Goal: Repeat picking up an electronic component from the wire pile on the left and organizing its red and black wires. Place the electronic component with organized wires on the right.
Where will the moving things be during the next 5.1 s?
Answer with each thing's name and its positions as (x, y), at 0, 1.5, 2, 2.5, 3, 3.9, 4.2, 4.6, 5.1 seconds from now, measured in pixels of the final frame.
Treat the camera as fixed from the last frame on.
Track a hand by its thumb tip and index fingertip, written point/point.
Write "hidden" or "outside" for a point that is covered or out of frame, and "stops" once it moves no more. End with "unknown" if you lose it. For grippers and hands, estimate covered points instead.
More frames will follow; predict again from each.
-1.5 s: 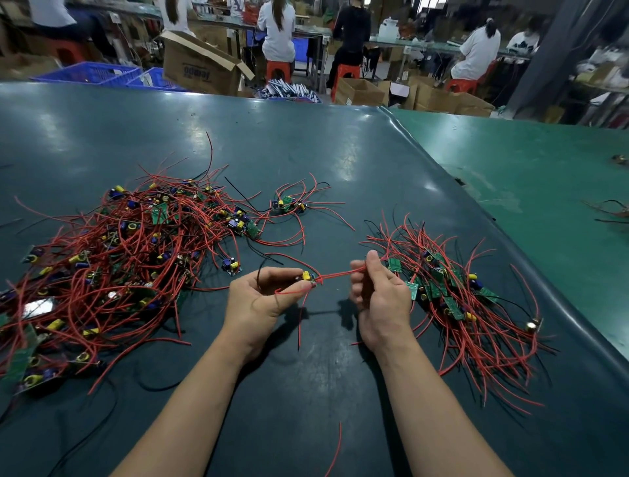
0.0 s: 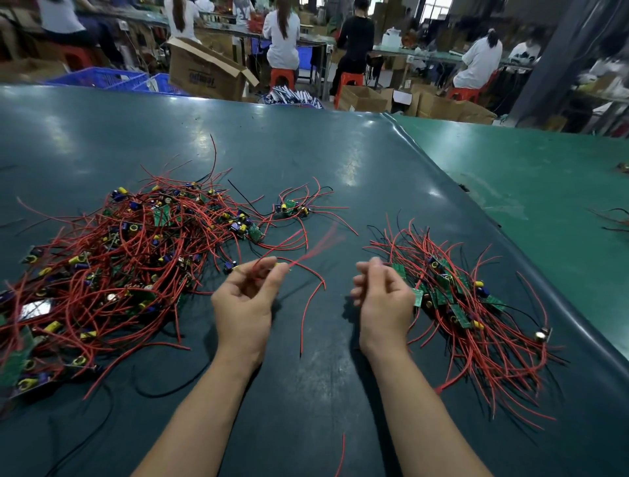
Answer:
small green circuit board with red and black wires: (261, 271) (324, 298) (321, 288) (321, 302) (354, 295) (409, 283) stops
small green circuit board with red and black wires: hidden hidden hidden hidden hidden hidden (147, 314) (151, 279) (174, 256)
left hand: (278, 266)/(271, 259) (334, 297)/(326, 297) (333, 294)/(324, 289) (333, 313)/(328, 280) (305, 292)/(296, 278) (147, 288)/(142, 291) (151, 323)/(138, 323) (163, 262)/(150, 269) (183, 253)/(182, 227)
right hand: (373, 260)/(359, 268) (385, 249)/(371, 265) (422, 231)/(391, 249) (325, 299)/(319, 302) (384, 282)/(378, 288) (327, 298)/(324, 304) stops

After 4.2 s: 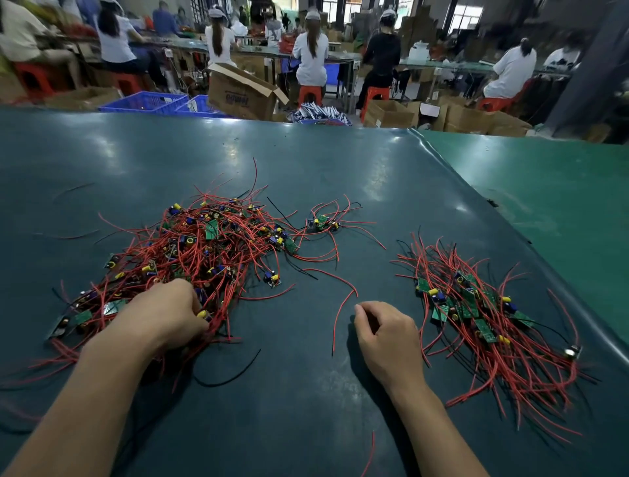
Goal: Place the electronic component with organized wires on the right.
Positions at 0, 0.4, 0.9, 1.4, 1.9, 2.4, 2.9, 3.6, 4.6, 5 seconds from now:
small green circuit board with red and black wires: (203, 315) (208, 285) (228, 266) (324, 278) (347, 305) (351, 310) (351, 307) (317, 284) (331, 297) (341, 301)
left hand: (206, 323)/(196, 322) (219, 270)/(208, 276) (236, 263)/(235, 241) (319, 281)/(313, 258) (332, 299)/(327, 297) (347, 300)/(334, 300) (354, 315)/(346, 305) (317, 283)/(314, 277) (344, 303)/(338, 285) (355, 305)/(345, 289)
right hand: (359, 308)/(356, 313) (360, 306)/(357, 312) (362, 306)/(358, 313) (343, 315)/(341, 296) (374, 303)/(370, 301) (377, 282)/(362, 295) (355, 301)/(352, 305) (448, 280)/(441, 286) (353, 286)/(349, 277) (361, 281)/(355, 287)

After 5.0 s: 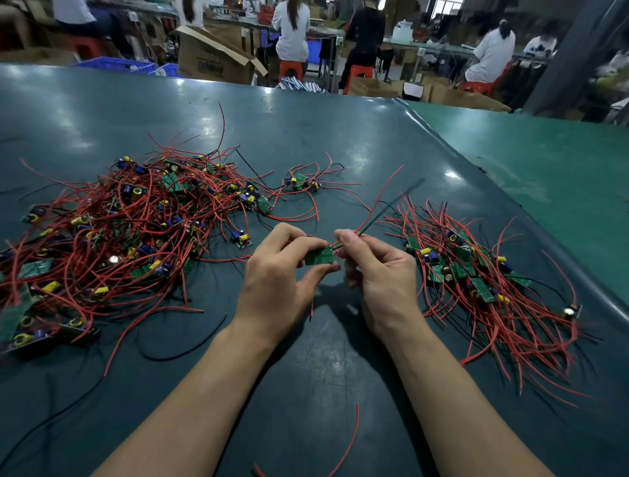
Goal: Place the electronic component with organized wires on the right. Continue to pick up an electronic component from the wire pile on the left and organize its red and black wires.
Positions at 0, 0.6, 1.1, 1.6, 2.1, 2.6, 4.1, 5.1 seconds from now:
small green circuit board with red and black wires: (319, 257) (312, 247) (345, 248) (373, 256) (400, 263) (426, 270) stops
small green circuit board with red and black wires: hidden hidden hidden hidden hidden hidden (346, 263) (364, 252)
left hand: (336, 261)/(325, 243) (328, 254)/(316, 233) (296, 242)/(291, 243) (279, 227)/(273, 246) (292, 239)/(284, 263) (194, 247)/(187, 235) (323, 249)/(326, 252) (346, 263)/(345, 257)
right hand: (343, 233)/(336, 238) (378, 230)/(359, 240) (348, 249)/(344, 259) (410, 251)/(398, 256) (371, 257)/(392, 236) (354, 261)/(366, 232) (352, 241)/(314, 277) (361, 252)/(362, 236)

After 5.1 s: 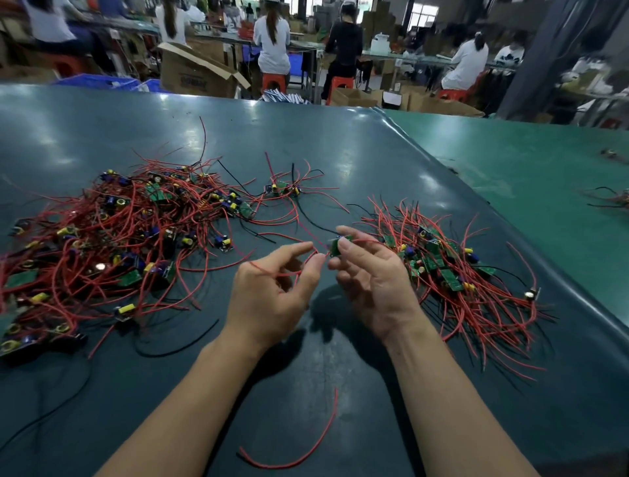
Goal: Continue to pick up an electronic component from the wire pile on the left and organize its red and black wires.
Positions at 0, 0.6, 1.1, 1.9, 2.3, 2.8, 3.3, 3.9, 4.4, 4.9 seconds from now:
small green circuit board with red and black wires: (336, 247) (317, 265) (305, 252) (312, 265) (317, 263) (277, 234) (304, 270) (300, 282) (301, 291) (282, 282)
left hand: (319, 257)/(319, 252) (307, 255)/(308, 261) (290, 244)/(283, 254) (318, 275)/(310, 267) (319, 272)/(314, 264) (269, 232)/(275, 223) (303, 253)/(331, 270) (318, 269)/(323, 288) (312, 271)/(320, 295) (308, 269)/(307, 280)
right hand: (333, 247)/(334, 232) (313, 252)/(319, 255) (332, 250)/(338, 242) (379, 229)/(369, 234) (408, 226)/(390, 236) (389, 231)/(381, 230) (326, 253)/(307, 257) (352, 229)/(339, 239) (379, 222)/(366, 237) (408, 224)/(389, 228)

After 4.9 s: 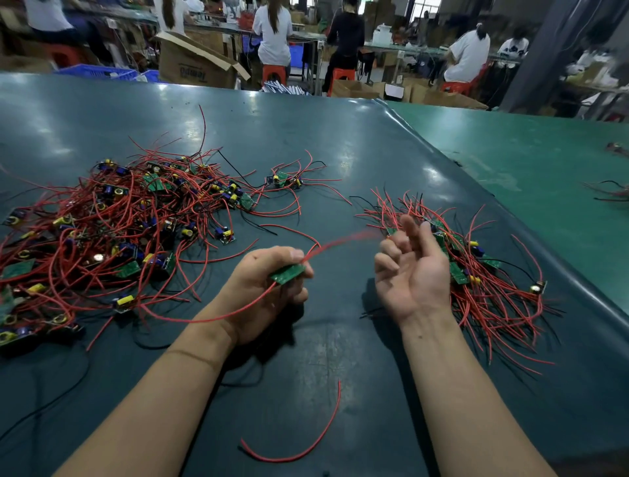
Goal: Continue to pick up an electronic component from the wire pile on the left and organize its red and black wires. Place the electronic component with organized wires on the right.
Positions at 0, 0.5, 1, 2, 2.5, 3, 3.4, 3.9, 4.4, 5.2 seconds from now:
small green circuit board with red and black wires: (287, 273) (351, 244) (376, 245) (418, 249) stops
small green circuit board with red and black wires: (223, 234) (223, 234) (223, 234) (226, 231) (258, 216) (305, 238) (306, 236) (300, 251) (308, 242) (284, 197)
left hand: (313, 260)/(312, 272) (247, 206)/(274, 221) (258, 219)/(271, 237) (224, 237)/(215, 232) (266, 224)/(256, 204) (303, 256)/(304, 244) (292, 242)/(288, 238) (296, 241)/(300, 242) (294, 250)/(301, 240) (292, 240)/(274, 257)
right hand: (414, 215)/(395, 220) (347, 219)/(335, 240) (396, 235)/(385, 232) (283, 257)/(310, 284) (286, 248)/(292, 274) (309, 237)/(309, 234) (319, 231)/(317, 236) (306, 245)/(307, 232) (313, 247)/(315, 233) (264, 174)/(265, 163)

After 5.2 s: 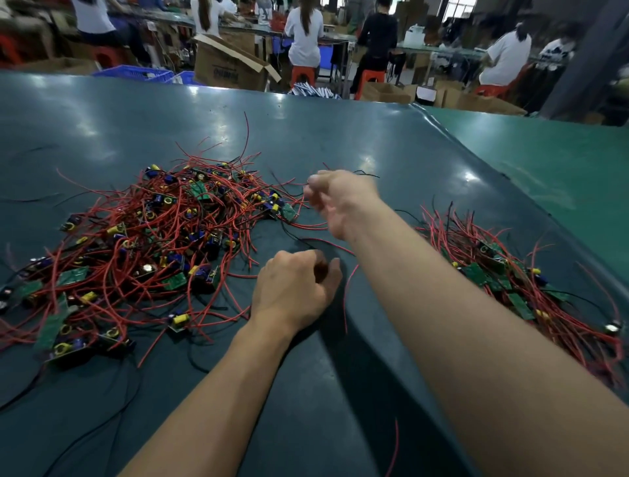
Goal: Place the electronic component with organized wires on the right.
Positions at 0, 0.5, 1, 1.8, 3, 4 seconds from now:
small green circuit board with red and black wires: (332, 213) (319, 185) stops
small green circuit board with red and black wires: hidden hidden (256, 197) (337, 256) (335, 246) (332, 254)

